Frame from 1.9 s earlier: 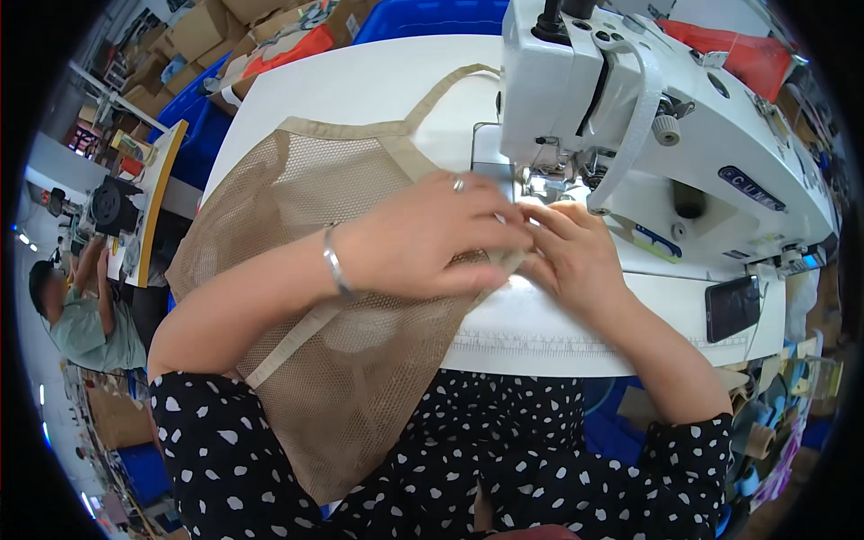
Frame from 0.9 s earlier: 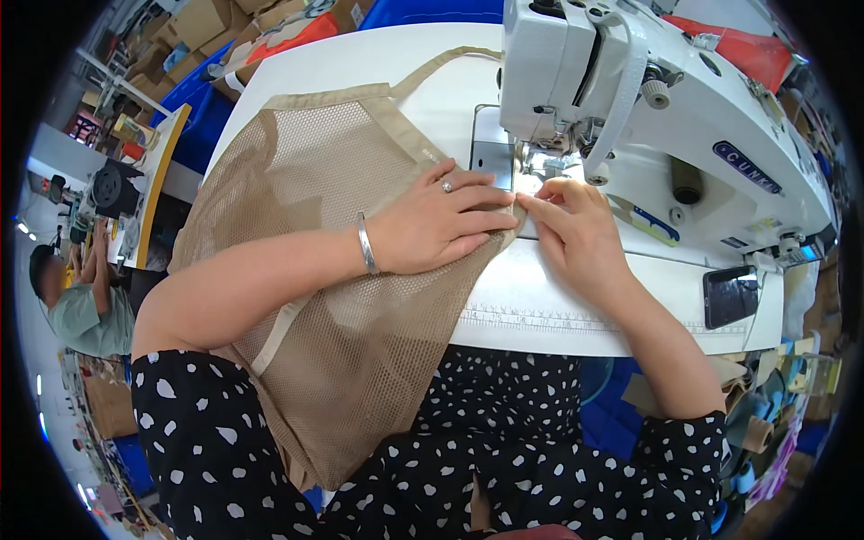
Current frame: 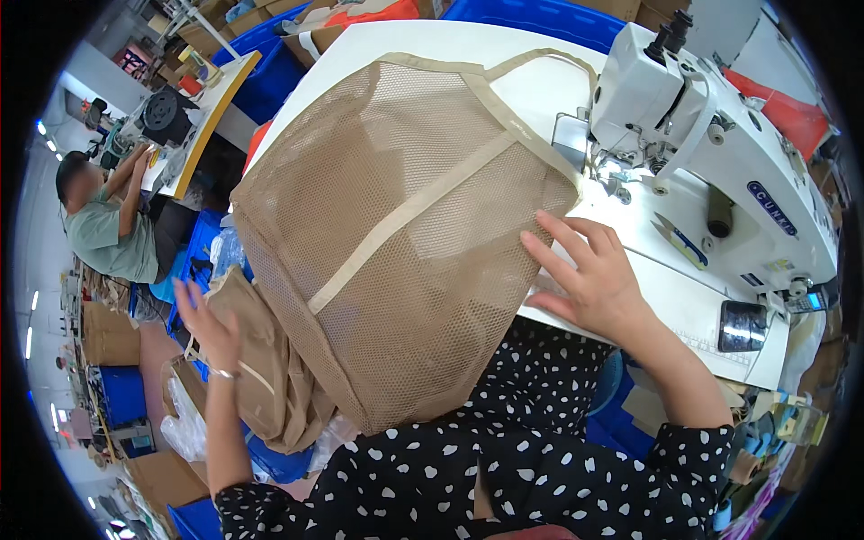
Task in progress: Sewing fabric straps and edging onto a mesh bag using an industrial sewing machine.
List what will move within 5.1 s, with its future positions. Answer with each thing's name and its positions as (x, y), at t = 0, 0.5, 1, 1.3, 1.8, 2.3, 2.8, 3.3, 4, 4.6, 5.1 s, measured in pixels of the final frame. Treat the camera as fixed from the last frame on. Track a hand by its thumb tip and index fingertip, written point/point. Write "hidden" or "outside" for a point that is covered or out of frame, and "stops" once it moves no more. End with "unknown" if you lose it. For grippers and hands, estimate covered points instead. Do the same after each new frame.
tan mesh bag with straps: (391, 236) (371, 224) (411, 79) (367, 55) (416, 201) (421, 189) (448, 145) (416, 181) (431, 165) (432, 126) (424, 110)
left hand: (226, 302)/(191, 274) (235, 183)/(236, 142) outside (524, 257)/(636, 212) (539, 283)/(574, 247) (567, 230)/(574, 211) (590, 203)/(589, 196) (549, 177)/(551, 160) (561, 254)/(581, 230) (563, 259)/(568, 236) (562, 235)/(575, 212)
right hand: (542, 298)/(529, 240) (577, 196)/(599, 173) (550, 190)/(591, 149) (512, 290)/(505, 247) (547, 360)/(544, 326) (555, 353)/(551, 331) (552, 356)/(557, 330) (551, 356)/(551, 327) (558, 345)/(562, 332) (577, 302)/(579, 286) (589, 261)/(593, 247)

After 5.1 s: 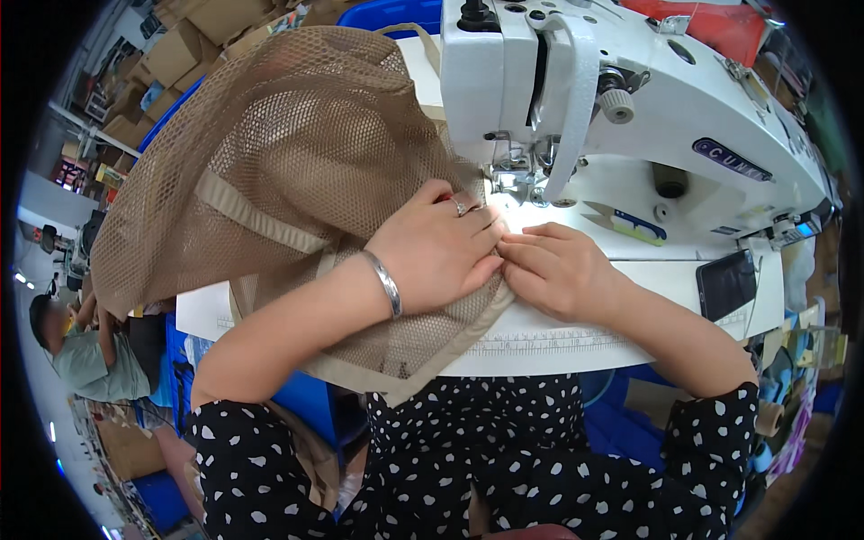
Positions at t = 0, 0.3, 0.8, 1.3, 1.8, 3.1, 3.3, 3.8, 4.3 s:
tan mesh bag with straps: (290, 189) (310, 162) (308, 203) (327, 241) (323, 241) (296, 163) (305, 164) (315, 165) (317, 166)
left hand: (482, 265)/(491, 232) (468, 241)/(485, 206) (470, 281)/(489, 229) (488, 265)/(489, 216) (497, 286)/(495, 230) (464, 263)/(494, 249) (464, 269)/(493, 256) (459, 290)/(497, 286) (458, 334)/(495, 303)
right hand: (521, 284)/(519, 268) (501, 266)/(501, 243) (516, 232)/(506, 217) (518, 228)/(506, 215) stops

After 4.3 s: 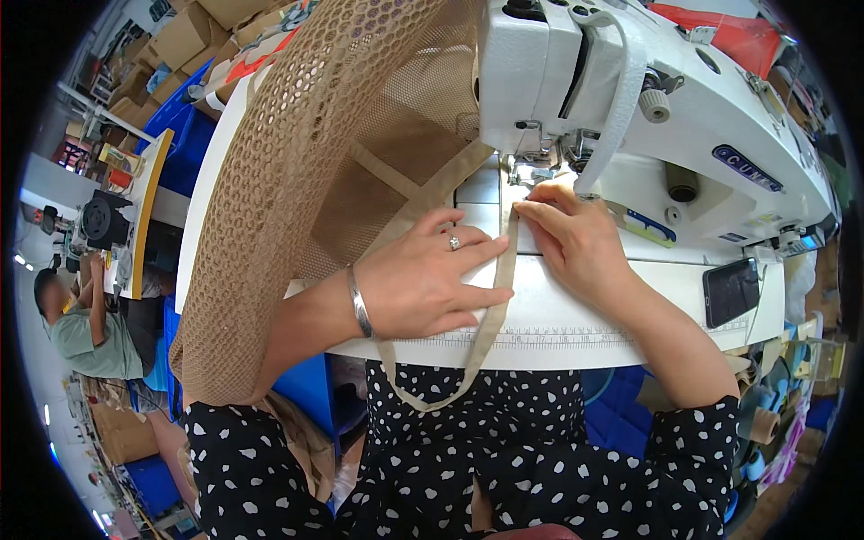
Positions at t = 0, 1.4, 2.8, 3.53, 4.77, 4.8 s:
tan mesh bag with straps: (331, 148) (340, 154) (345, 186) (284, 164) (344, 210) (345, 209)
left hand: (467, 326)/(506, 296) (469, 314)/(500, 286) (428, 245)/(448, 212) (186, 243)/(146, 191) (490, 293)/(513, 264) (491, 294)/(513, 264)
right hand: (536, 221)/(521, 207) (538, 221)/(523, 207) (540, 224)/(527, 196) (384, 293)/(378, 280) (519, 367)/(498, 339) (519, 362)/(499, 336)

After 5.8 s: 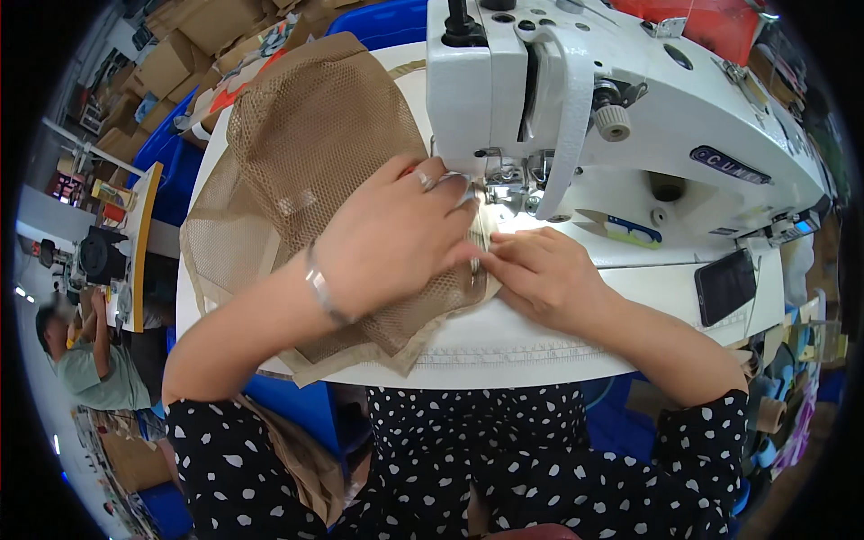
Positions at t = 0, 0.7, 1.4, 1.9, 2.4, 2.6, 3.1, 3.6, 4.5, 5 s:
tan mesh bag with straps: (324, 202) (325, 216) (321, 223) (335, 216) (347, 274) (344, 218) (361, 198) (347, 193) (345, 188) (343, 188)
left hand: (458, 266)/(459, 210) (439, 312)/(451, 292) (383, 342)/(407, 316) (382, 339)/(379, 302) (526, 452)/(550, 411) (460, 352)/(458, 314) (475, 402)/(521, 374) (477, 278)/(492, 242) (448, 296)/(462, 266) (470, 291)/(480, 268)
right hand: (504, 286)/(493, 259) (507, 275)/(502, 260) (506, 263)/(497, 235) (486, 300)/(472, 271) (512, 305)/(500, 277) (505, 310)/(490, 284) (489, 316)/(466, 291) (498, 325)/(487, 305) (500, 278)/(496, 266) (520, 271)/(507, 262)

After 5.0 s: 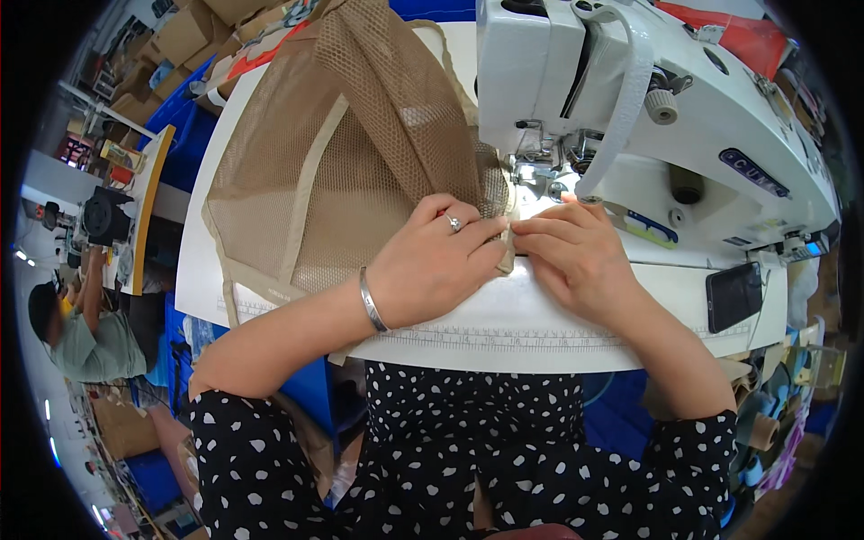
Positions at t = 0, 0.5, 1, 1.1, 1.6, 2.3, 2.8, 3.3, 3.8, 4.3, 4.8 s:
tan mesh bag with straps: (365, 155) (355, 154) (350, 158) (349, 156) (348, 148) (373, 74) hidden hidden hidden hidden hidden
tan mesh bag with straps: (304, 432) (304, 432) (304, 432) (304, 432) (304, 432) (304, 432) (304, 432) (252, 434) (130, 435) (262, 226) (241, 250)
left hand: (485, 272)/(498, 249) (491, 250)/(506, 219) (490, 249)/(509, 215) (491, 246)/(510, 209) (500, 223)/(504, 181) (458, 134)/(494, 107) (377, 234)/(369, 186) (263, 372)/(259, 378) (189, 366)/(177, 350) (213, 346)/(210, 319) (374, 268)/(354, 198)
right hand: (537, 256)/(525, 245) (543, 235)/(525, 214) (541, 236)/(522, 210) (541, 238)/(523, 207) (540, 241)/(527, 211) (548, 234)/(535, 209) (561, 212)/(548, 189) (569, 193)/(556, 174) (564, 196)/(554, 178) (546, 223)/(540, 204) (541, 227)/(534, 209)

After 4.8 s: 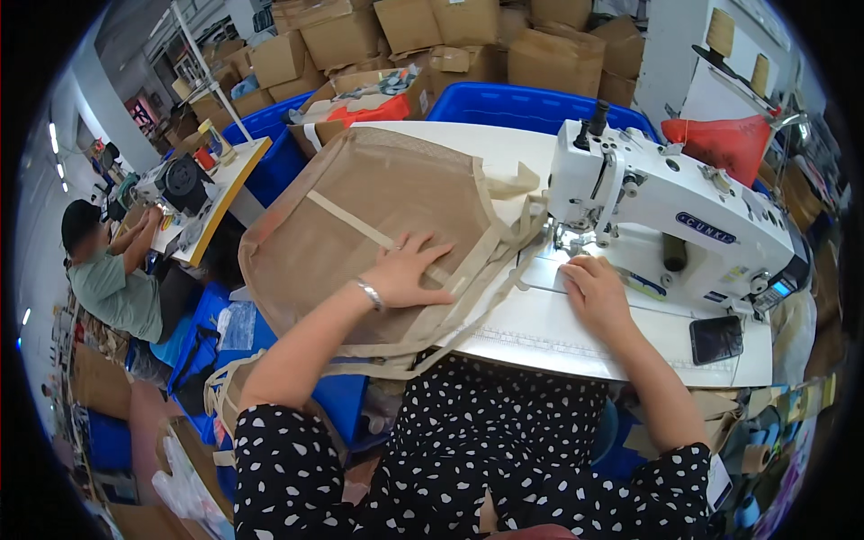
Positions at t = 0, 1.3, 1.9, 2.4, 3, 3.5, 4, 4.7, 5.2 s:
tan mesh bag with straps: (385, 236) (322, 286) (366, 224) (420, 182) (436, 202) (431, 226) (430, 232) (447, 201) (441, 200)
left hand: (443, 297)/(438, 244) (321, 232)/(343, 205) (373, 336)/(394, 316) (417, 301)/(440, 269) (440, 340)/(465, 307) (496, 286)/(498, 275) (442, 347)/(475, 309) (448, 277)/(459, 251) (450, 294)/(452, 275)
right hand: (570, 283)/(566, 271) (414, 285)/(415, 295) (477, 259)/(451, 236) (517, 320)/(533, 275) (531, 310)/(545, 271) (537, 332)/(531, 297) (554, 328)/(527, 298) (493, 273)/(489, 261) (446, 317)/(464, 269)

